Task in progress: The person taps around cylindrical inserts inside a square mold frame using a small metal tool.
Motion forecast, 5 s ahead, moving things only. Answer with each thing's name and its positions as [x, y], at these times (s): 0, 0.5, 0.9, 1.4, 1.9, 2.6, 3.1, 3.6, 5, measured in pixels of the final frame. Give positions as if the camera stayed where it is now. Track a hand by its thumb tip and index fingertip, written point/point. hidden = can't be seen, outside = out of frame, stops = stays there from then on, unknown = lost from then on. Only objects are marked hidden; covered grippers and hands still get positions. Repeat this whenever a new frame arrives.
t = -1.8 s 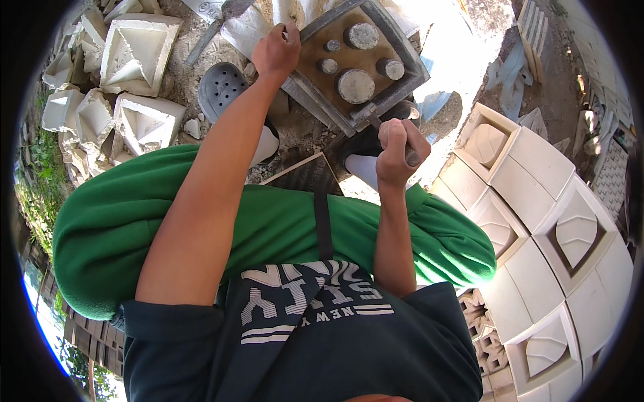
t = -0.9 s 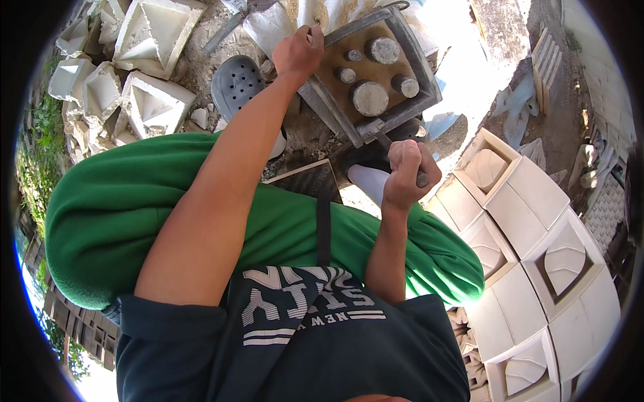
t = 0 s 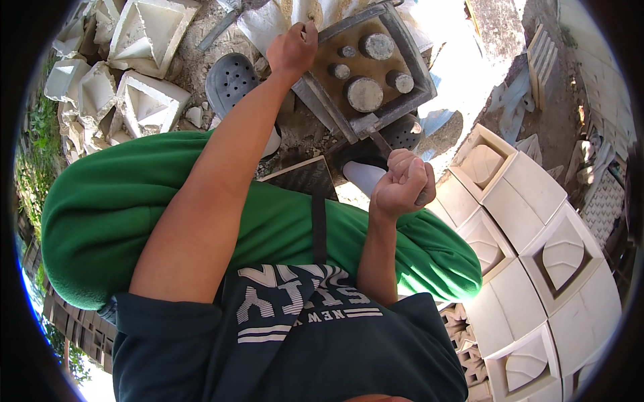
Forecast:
small metal tamping tool: [384, 146] [385, 142] [368, 135] [356, 127] [342, 119] [345, 115] [342, 102] stops
right hand: [414, 152]/[402, 176] [415, 147]/[401, 171] [402, 137]/[389, 157] [390, 137]/[377, 156] [328, 136]/[336, 152] [375, 133]/[366, 153] [374, 103]/[360, 123] [366, 110]/[358, 131] [376, 113]/[360, 126]

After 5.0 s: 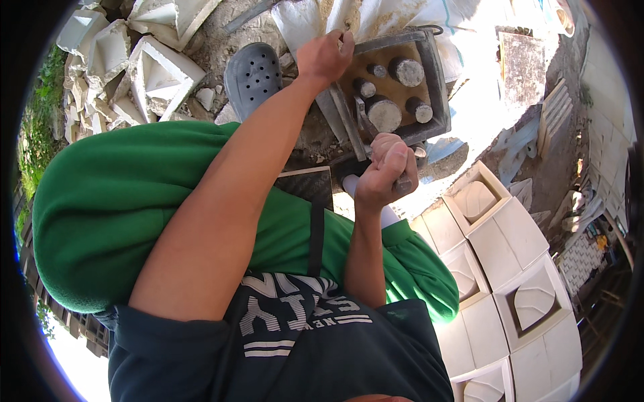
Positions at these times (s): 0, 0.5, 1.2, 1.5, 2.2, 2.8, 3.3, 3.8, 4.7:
small metal tamping tool: [370, 131] [366, 133] [366, 122] [366, 124] [364, 124] [363, 116] [369, 126] [370, 126] [373, 129]
right hand: [398, 147]/[379, 154] [394, 141]/[376, 159] [400, 135]/[379, 149] [397, 135]/[379, 150] [392, 134]/[375, 151] [397, 124]/[379, 139] [388, 138]/[376, 153] [387, 143]/[373, 156] [394, 148]/[380, 166]

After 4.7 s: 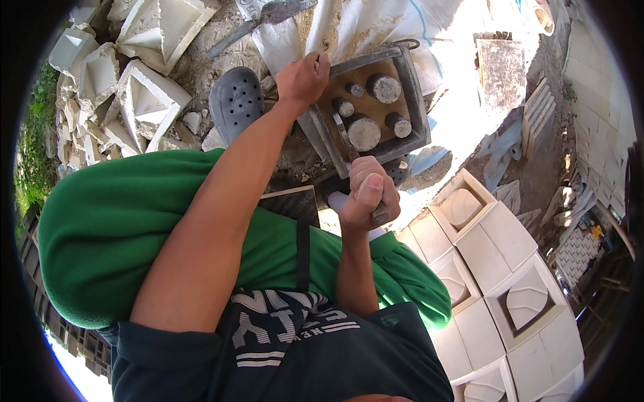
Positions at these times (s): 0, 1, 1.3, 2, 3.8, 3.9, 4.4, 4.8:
small metal tamping tool: [351, 150] [341, 127] [342, 114] [336, 112] [341, 109] [339, 113] [357, 117] [350, 107]
left hand: [324, 58]/[318, 62] [314, 52]/[316, 60] [302, 53]/[309, 56] [303, 60]/[309, 60] [304, 56]/[310, 60] [300, 55]/[308, 60] [305, 58]/[310, 62] [311, 64]/[313, 61]
right hand: [371, 167]/[360, 185] [374, 134]/[356, 151] [375, 110]/[358, 133] [376, 109]/[357, 131] [369, 110]/[355, 133] [362, 113]/[349, 135] [399, 108]/[374, 127] [401, 103]/[374, 122]

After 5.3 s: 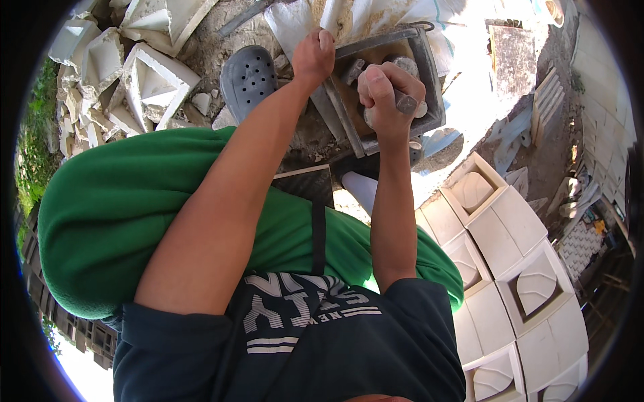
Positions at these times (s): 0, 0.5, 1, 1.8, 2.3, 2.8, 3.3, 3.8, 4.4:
small metal tamping tool: [360, 77] [390, 77] [389, 69] [410, 68] [434, 67] [448, 65] [454, 68] [474, 75] [465, 66]
right hand: [381, 71]/[375, 88] [435, 74]/[426, 107] [437, 59]/[427, 89] [448, 68]/[436, 93] [469, 63]/[454, 82] [477, 57]/[469, 83] [485, 65]/[465, 81] [526, 71]/[486, 76] [500, 56]/[488, 82]

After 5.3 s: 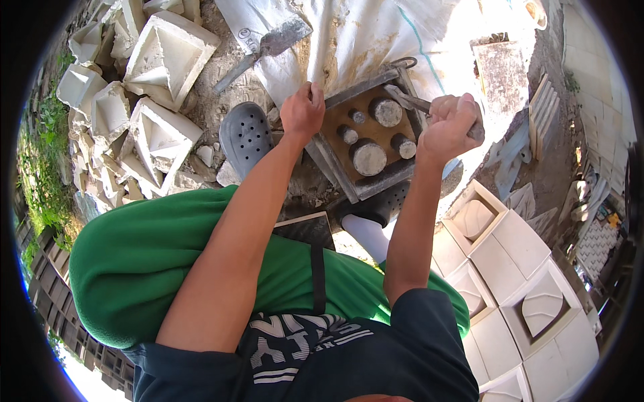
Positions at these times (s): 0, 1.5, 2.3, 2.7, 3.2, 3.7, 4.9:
small metal tamping tool: [421, 105] [433, 123] [439, 148] [449, 168] [451, 165] [452, 161] [444, 159]
right hand: [466, 93]/[448, 115] [478, 115]/[457, 136] [480, 146]/[463, 167] [483, 169]/[462, 185] [482, 161]/[465, 177] [484, 158]/[465, 175] [480, 162]/[462, 179]

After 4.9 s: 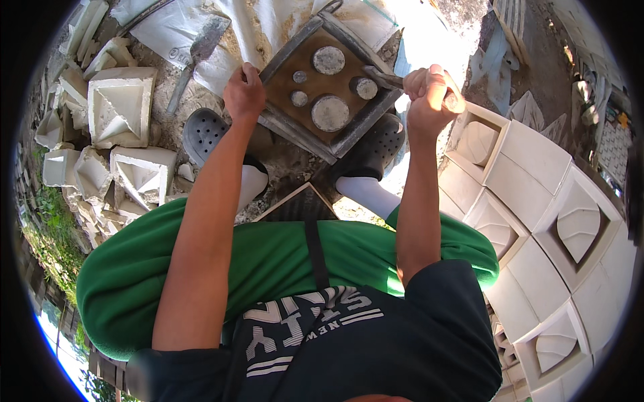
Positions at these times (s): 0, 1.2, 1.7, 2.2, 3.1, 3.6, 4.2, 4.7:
small metal tamping tool: [397, 82] [401, 89] [384, 71] [374, 73] [386, 72] [381, 70] [385, 77] [387, 76]
right hand: [440, 70]/[428, 97] [446, 76]/[432, 101] [423, 51]/[421, 80] [410, 51]/[412, 82] [425, 53]/[425, 85] [421, 53]/[421, 84] [425, 62]/[420, 92] [424, 54]/[420, 83]

